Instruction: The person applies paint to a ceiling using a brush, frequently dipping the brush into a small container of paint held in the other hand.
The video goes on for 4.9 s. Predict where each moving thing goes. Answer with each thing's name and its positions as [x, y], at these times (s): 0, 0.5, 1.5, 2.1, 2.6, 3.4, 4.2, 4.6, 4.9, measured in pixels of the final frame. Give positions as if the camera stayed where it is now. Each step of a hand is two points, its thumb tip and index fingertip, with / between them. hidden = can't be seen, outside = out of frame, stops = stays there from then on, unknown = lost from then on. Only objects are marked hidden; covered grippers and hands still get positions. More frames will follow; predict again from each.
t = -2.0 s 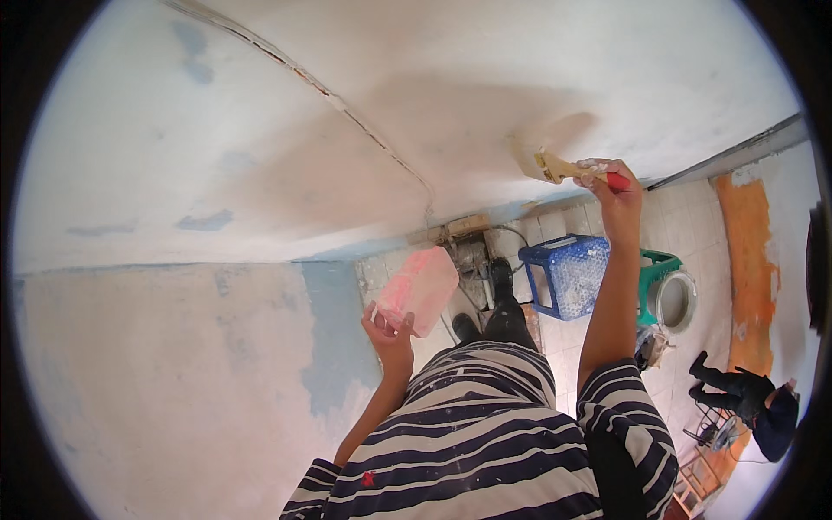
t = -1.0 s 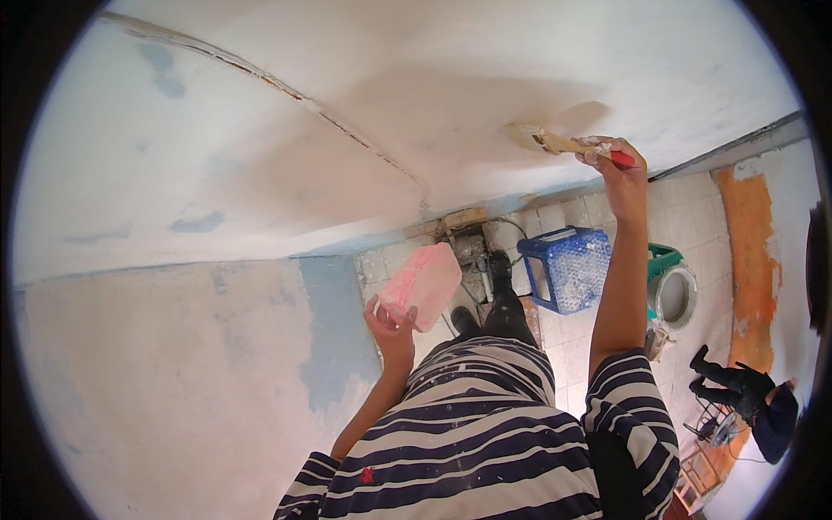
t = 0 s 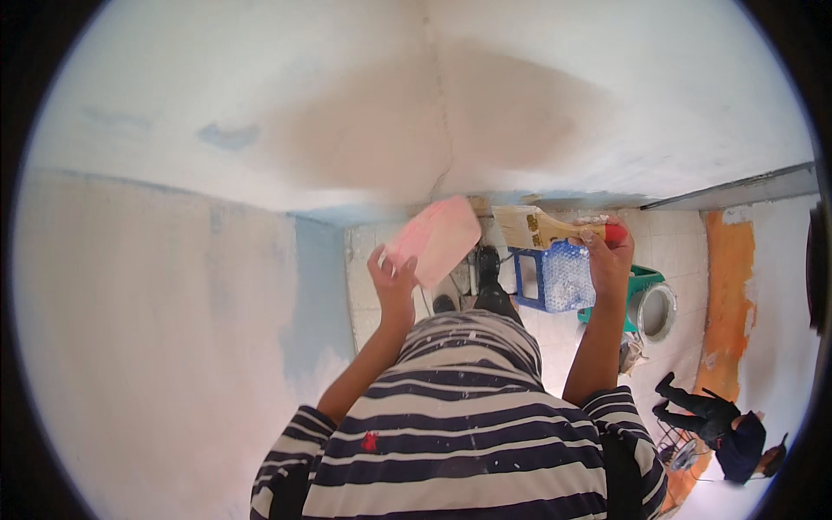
pink plastic paint container: [435, 240] [403, 244] [387, 240] [419, 185] [424, 190] [407, 212] [404, 216] stops
wooden paintbrush with red tip: [556, 230] [440, 284] [406, 298] [437, 237] [531, 196] [564, 130] [555, 139] [556, 155] [532, 144]
left hand: [412, 262]/[383, 249] [389, 280]/[355, 255] [357, 288]/[331, 256] [382, 232]/[354, 201] [396, 220]/[374, 210] [373, 233]/[359, 231] [372, 239]/[357, 235] stops
right hand: [588, 229]/[595, 219] [460, 320]/[448, 318] [416, 315]/[416, 303] [451, 262]/[458, 254] [554, 226]/[575, 223] [592, 143]/[591, 144] [580, 153]/[579, 151] [580, 162]/[580, 163] [556, 151]/[559, 153]

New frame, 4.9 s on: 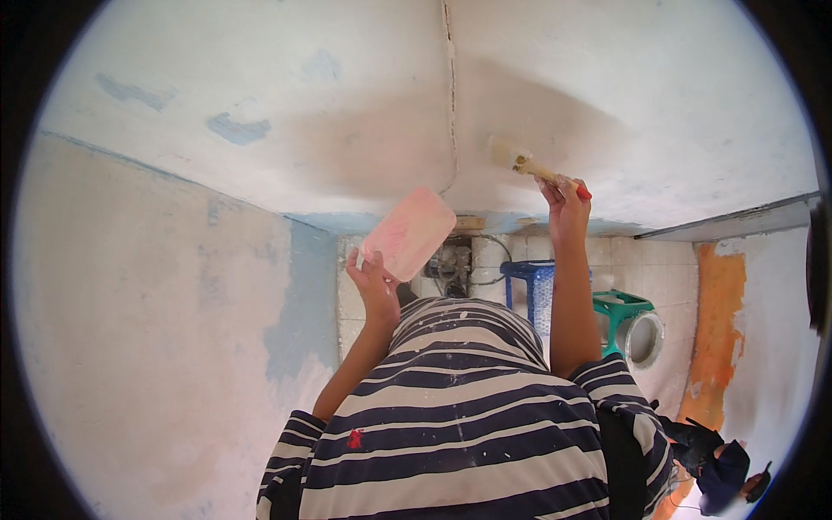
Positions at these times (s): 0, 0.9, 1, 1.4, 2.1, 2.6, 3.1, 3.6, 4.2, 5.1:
pink plastic paint container: [410, 234] [396, 228] [398, 228] [407, 222] [408, 223] [406, 222] [406, 222] [406, 227] [404, 237] [302, 246]
wooden paintbrush with red tip: [537, 170] [531, 162] [533, 165] [535, 162] [539, 165] [538, 170] [534, 160] [541, 176] [525, 205] [310, 286]
left hand: [376, 255]/[360, 248] [365, 251]/[351, 247] [366, 249]/[352, 245] [373, 244]/[358, 238] [373, 244]/[360, 239] [372, 243]/[358, 238] [373, 244]/[359, 239] [371, 246]/[360, 241] [380, 262]/[358, 252] [279, 292]/[266, 265]
right hand: [560, 179]/[562, 181] [553, 174]/[556, 175] [554, 174]/[557, 175] [557, 174]/[558, 175] [559, 176]/[563, 177] [562, 174]/[565, 177] [559, 170]/[562, 174] [565, 179]/[566, 182] [549, 211]/[553, 212] [328, 303]/[331, 297]

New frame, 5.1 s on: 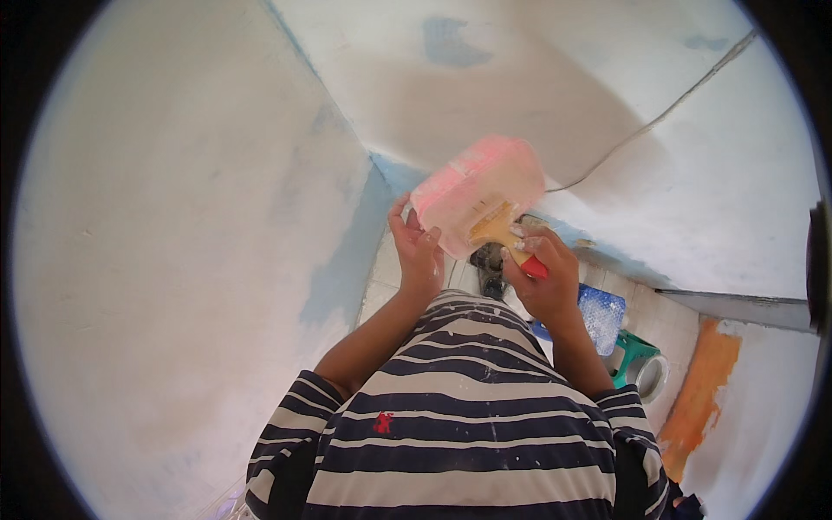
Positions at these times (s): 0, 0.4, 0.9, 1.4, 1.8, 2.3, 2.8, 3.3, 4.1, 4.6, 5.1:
pink plastic paint container: [477, 190] [414, 201] [408, 197] [404, 194] [393, 187] [396, 157] [394, 144] [384, 143] [392, 148] [389, 155] [368, 108]
wooden paintbrush with red tip: [499, 231] [425, 252] [455, 234] [518, 105] [491, 81] [501, 86] [513, 93] [515, 93] [485, 85] [488, 83] [409, 118]
left hand: [437, 227]/[412, 194] [374, 242]/[354, 208] [370, 234]/[351, 210] [368, 218]/[355, 213] [363, 201]/[348, 202] [366, 170]/[352, 169] [359, 154]/[349, 154] [350, 151]/[341, 150] [353, 155]/[348, 154] [353, 169]/[346, 161] [340, 123]/[320, 110]
right hand: [509, 253]/[527, 248] [436, 275]/[451, 271] [482, 254]/[500, 249] [564, 125]/[562, 119] [526, 103]/[527, 98] [530, 110]/[533, 105] [542, 119]/[544, 117] [545, 116]/[546, 114] [506, 106]/[509, 102] [506, 111]/[508, 106] [437, 142]/[430, 136]

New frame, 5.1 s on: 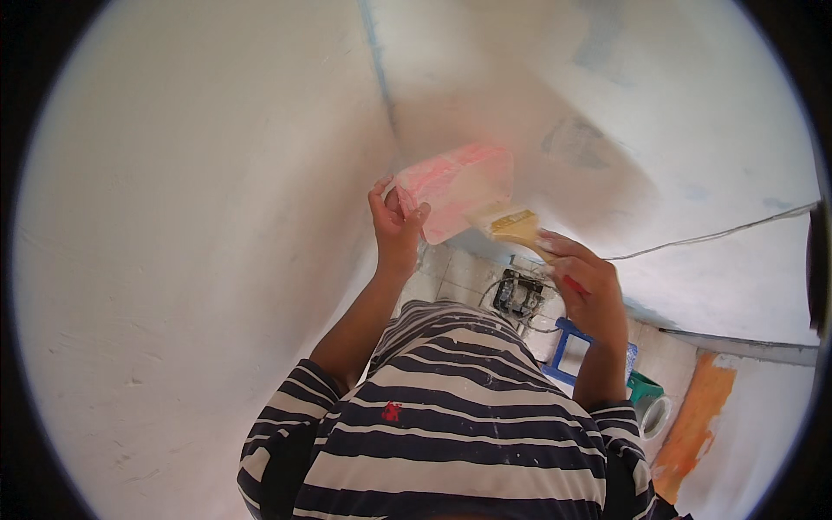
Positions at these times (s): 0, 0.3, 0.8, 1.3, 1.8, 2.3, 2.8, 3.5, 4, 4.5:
pink plastic paint container: [454, 190] [461, 191] [461, 189] [461, 191] [468, 208] [458, 227] stops
wooden paintbrush with red tip: [525, 235] [507, 223] [508, 217] [507, 219] [574, 199] [595, 183] [625, 205] [646, 223] [606, 193] [603, 187]
left hand: [423, 206]/[392, 180] [448, 217]/[402, 183] [447, 225]/[394, 190] [439, 219]/[391, 189] [419, 214]/[407, 209] [413, 228]/[400, 225] [419, 225]/[405, 222] stops
right hand: [552, 271]/[550, 265] [522, 257]/[516, 254] [530, 251]/[522, 248] [533, 257]/[527, 254] [596, 231]/[598, 226] [625, 215]/[625, 210] [648, 237]/[648, 231] [667, 258]/[669, 249] [637, 221]/[637, 216] [632, 221]/[633, 216]

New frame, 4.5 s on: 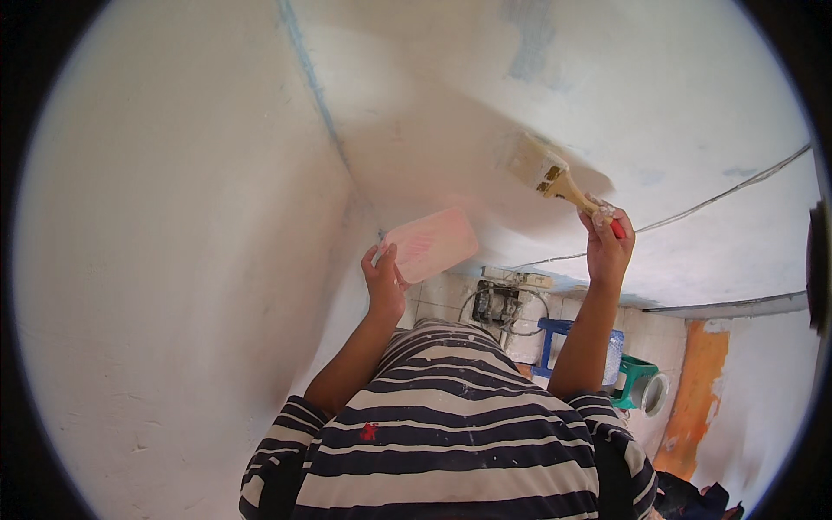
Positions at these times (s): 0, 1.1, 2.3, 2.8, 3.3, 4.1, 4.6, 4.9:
pink plastic paint container: [432, 244] [437, 246] [453, 242] [462, 246] [458, 246] [453, 253] stops
wooden paintbrush with red tip: [564, 186] [571, 186] [570, 198] [579, 197] [604, 194] [608, 196] [614, 216] [629, 164]
left hand: [392, 248]/[379, 248] [397, 249]/[382, 249] [419, 251]/[401, 250] [431, 253]/[413, 253] [425, 251]/[407, 250] stops
right hand: [597, 213]/[597, 208] [601, 215]/[602, 210] [599, 221]/[601, 213] [606, 224]/[605, 216] [634, 221]/[636, 214] [640, 221]/[641, 212] [650, 230]/[656, 219] [667, 172]/[680, 154]

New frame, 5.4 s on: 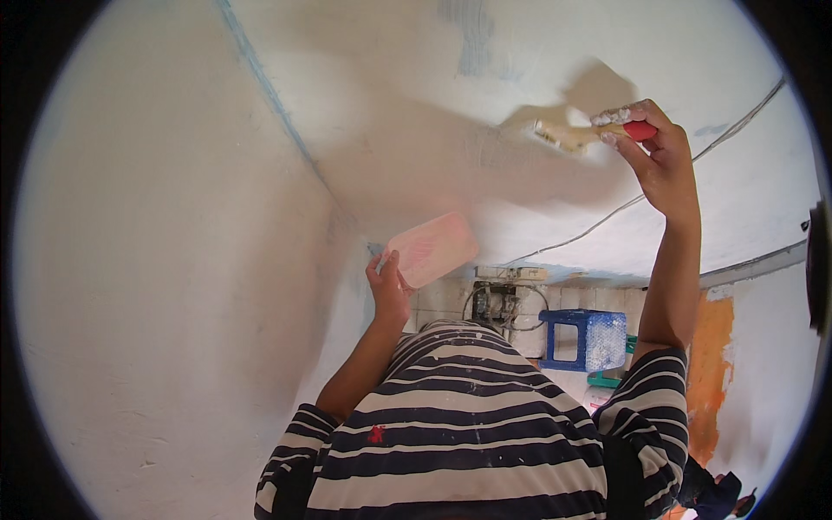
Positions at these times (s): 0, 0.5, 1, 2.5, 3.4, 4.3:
pink plastic paint container: [433, 250] [431, 248] [430, 243] [437, 246] [423, 235] [417, 242]
wooden paintbrush with red tip: [578, 135] [537, 134] [565, 117] [472, 270] [447, 277] [549, 174]
left hand: [393, 254]/[381, 254] [393, 255]/[380, 253] [390, 253]/[378, 252] [399, 259]/[380, 243] [391, 272]/[357, 245] [372, 256]/[364, 250]
right hand: [611, 137]/[616, 119] [556, 126]/[558, 99] [586, 114]/[594, 87] [495, 285]/[491, 275] [452, 296]/[457, 278] [577, 183]/[574, 162]

